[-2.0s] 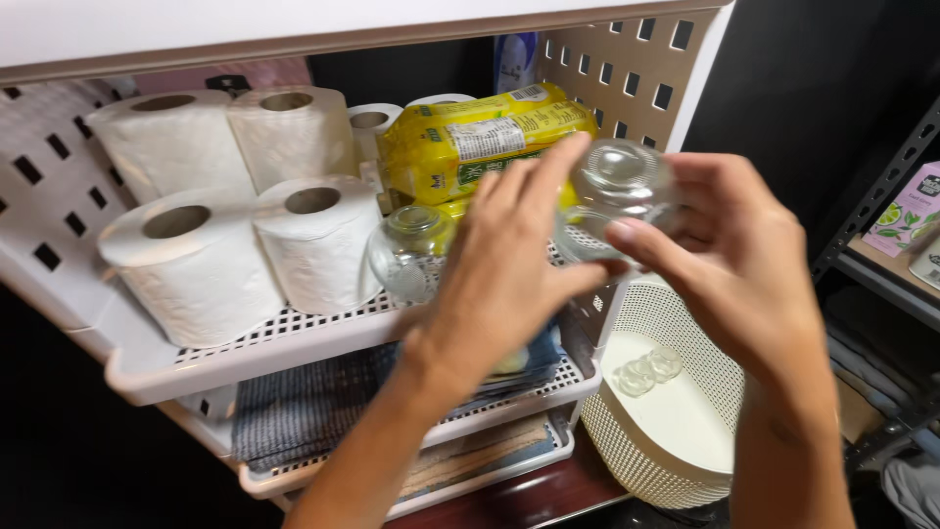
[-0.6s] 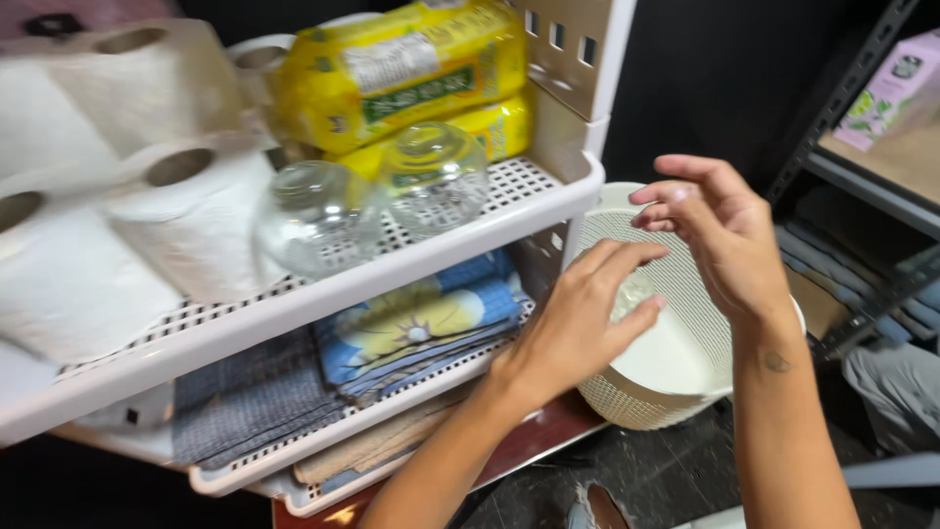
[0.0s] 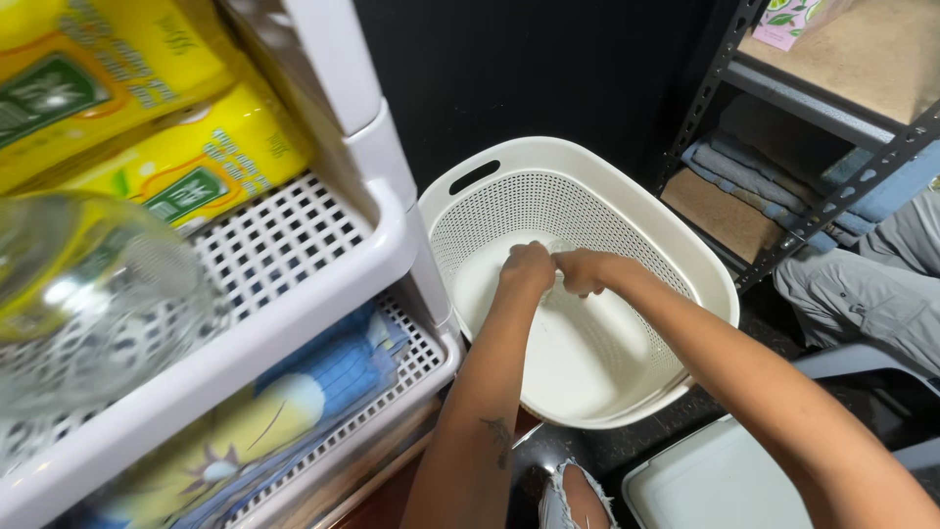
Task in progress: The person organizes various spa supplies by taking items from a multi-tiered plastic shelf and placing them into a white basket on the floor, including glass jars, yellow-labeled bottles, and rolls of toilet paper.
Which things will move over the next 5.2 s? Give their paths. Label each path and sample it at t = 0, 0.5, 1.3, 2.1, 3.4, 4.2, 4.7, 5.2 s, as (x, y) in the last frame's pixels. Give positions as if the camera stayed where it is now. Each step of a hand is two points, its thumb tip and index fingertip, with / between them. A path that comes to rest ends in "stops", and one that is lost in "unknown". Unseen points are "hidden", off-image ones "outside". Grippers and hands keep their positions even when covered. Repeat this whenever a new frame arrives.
small round glass jar: hidden (544, 300) (580, 261) (119, 147) (194, 218) stops
small round glass jar: (549, 256) (549, 256) (549, 256) (549, 256) hidden (564, 250) (562, 286) (584, 272)
left hand: (547, 268)/(533, 260) (542, 311)/(531, 294) (590, 294)/(544, 237) (190, 228)/(69, 38) (551, 245)/(566, 239) (554, 254)/(536, 229) (569, 310)/(554, 296) (593, 315)/(564, 266)
right hand: (577, 287)/(555, 266) (555, 319)/(546, 278) (581, 295)/(563, 260) (146, 223)/(143, 46) (560, 186)/(545, 164) (584, 260)/(571, 219) (583, 304)/(563, 273) (607, 295)/(585, 261)

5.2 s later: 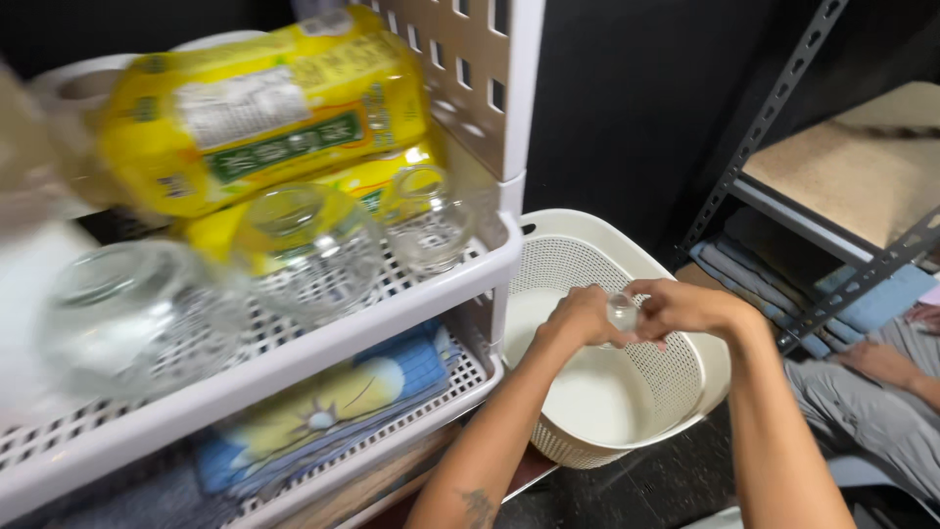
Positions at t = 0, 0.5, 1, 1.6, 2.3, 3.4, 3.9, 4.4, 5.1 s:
small round glass jar: (623, 312) (517, 442) outside outside (359, 509) outside outside outside outside
left hand: (628, 348)/(602, 308) outside/(482, 411) outside outside outside/(234, 523) outside outside outside outside
right hand: (638, 337)/(619, 309) (545, 483)/(536, 401) outside outside outside/(417, 429) outside outside (621, 439)/(627, 414) (658, 431)/(684, 421)

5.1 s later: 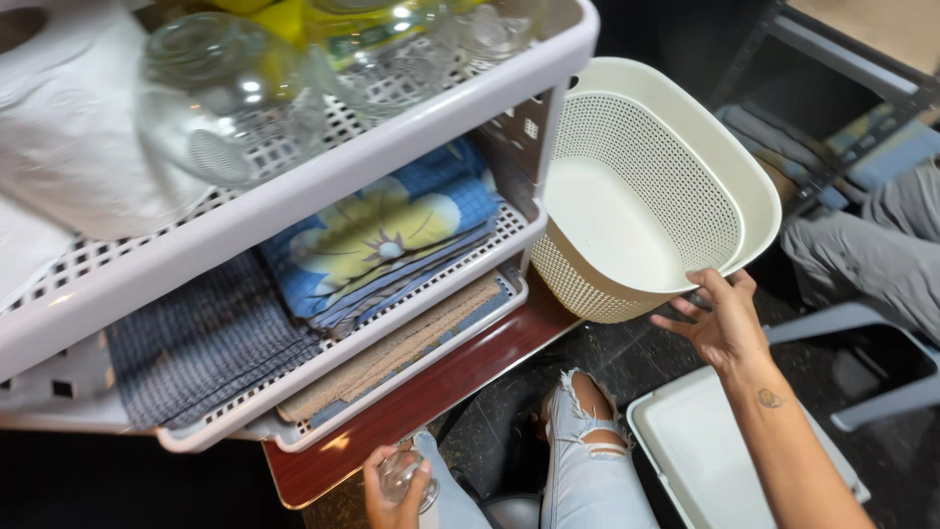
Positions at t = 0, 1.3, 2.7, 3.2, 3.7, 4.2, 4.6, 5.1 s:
small round glass jar: (405, 479) (542, 459) (689, 435) (704, 441) (678, 431) (558, 351) (447, 298) (605, 314)
white perforated plastic basket: (646, 194) (740, 492) (802, 457) (797, 463) (802, 456) stops
left hand: (426, 463)/(397, 453) (560, 465)/(570, 423) (730, 422)/(693, 403) (747, 434)/(713, 416) (695, 408)/(689, 407) (540, 333)/(550, 307) (438, 351)/(391, 252) (586, 339)/(584, 275)
right hand: (693, 275)/(717, 267) outside outside outside (776, 438)/(762, 428) (554, 388)/(577, 316) (450, 353)/(480, 215) (588, 356)/(630, 273)

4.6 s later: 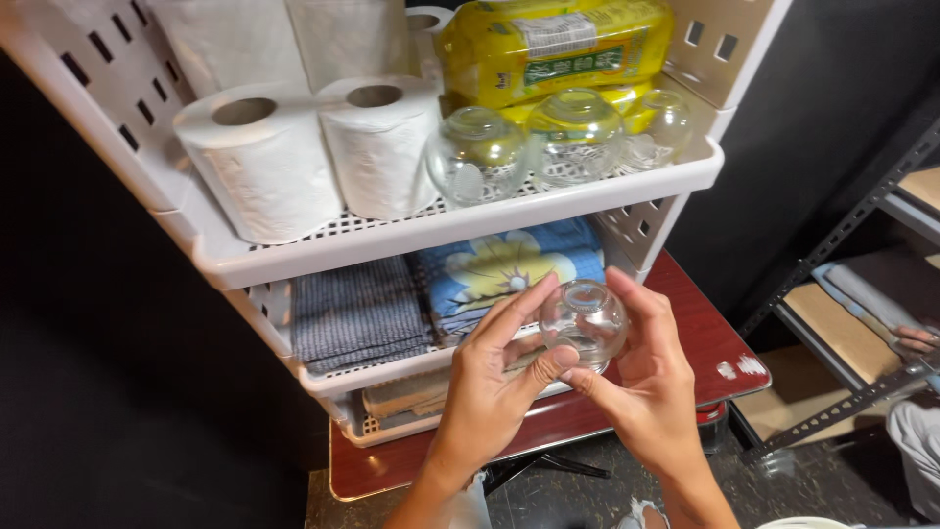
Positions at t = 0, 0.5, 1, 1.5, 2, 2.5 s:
small round glass jar: (582, 323) (693, 394) outside outside outside outside
left hand: (573, 354)/(554, 278) (672, 409)/(679, 356) outside/(873, 515) outside outside outside
right hand: (567, 369)/(617, 275) (670, 428)/(722, 367) outside outside outside outside

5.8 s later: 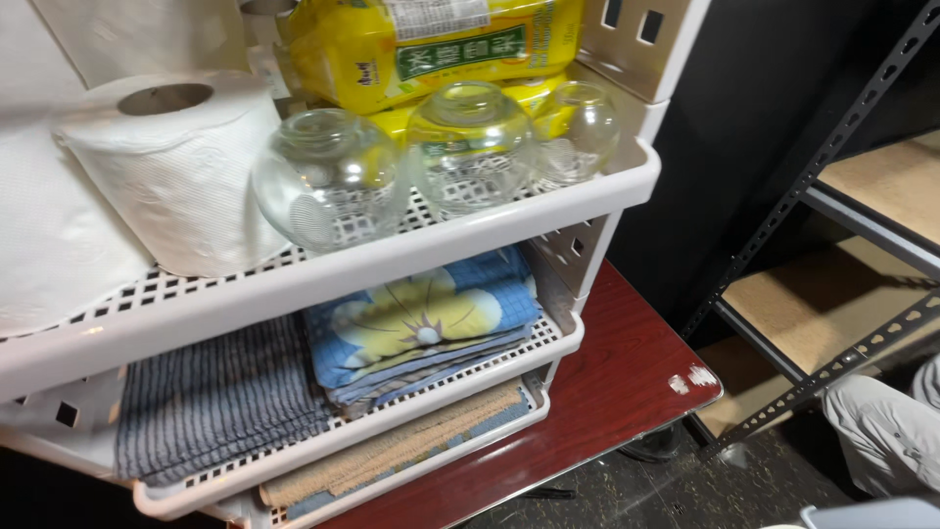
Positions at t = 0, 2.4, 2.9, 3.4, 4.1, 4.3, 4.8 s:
small round glass jar: (573, 132) (573, 132) (573, 132) (573, 132) (573, 132) (573, 132) (606, 118)

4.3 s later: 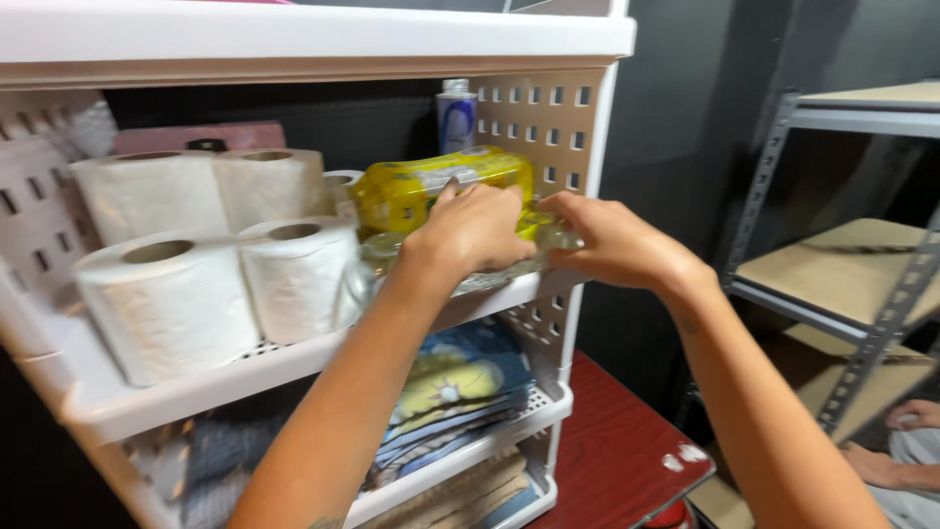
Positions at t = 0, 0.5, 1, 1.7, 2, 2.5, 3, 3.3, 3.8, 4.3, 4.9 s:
small round glass jar: (555, 240) (547, 232) (629, 216) outside outside outside outside outside outside hidden hidden
left hand: (534, 250)/(510, 216) (529, 271)/(525, 248) (598, 264)/(617, 163) outside outside outside outside outside outside outside/(644, 511) (450, 289)/(447, 230)
right hand: (547, 254)/(539, 212) (523, 259)/(544, 210) (620, 262)/(641, 175) outside outside outside outside outside outside (713, 479)/(716, 447) (473, 281)/(484, 221)

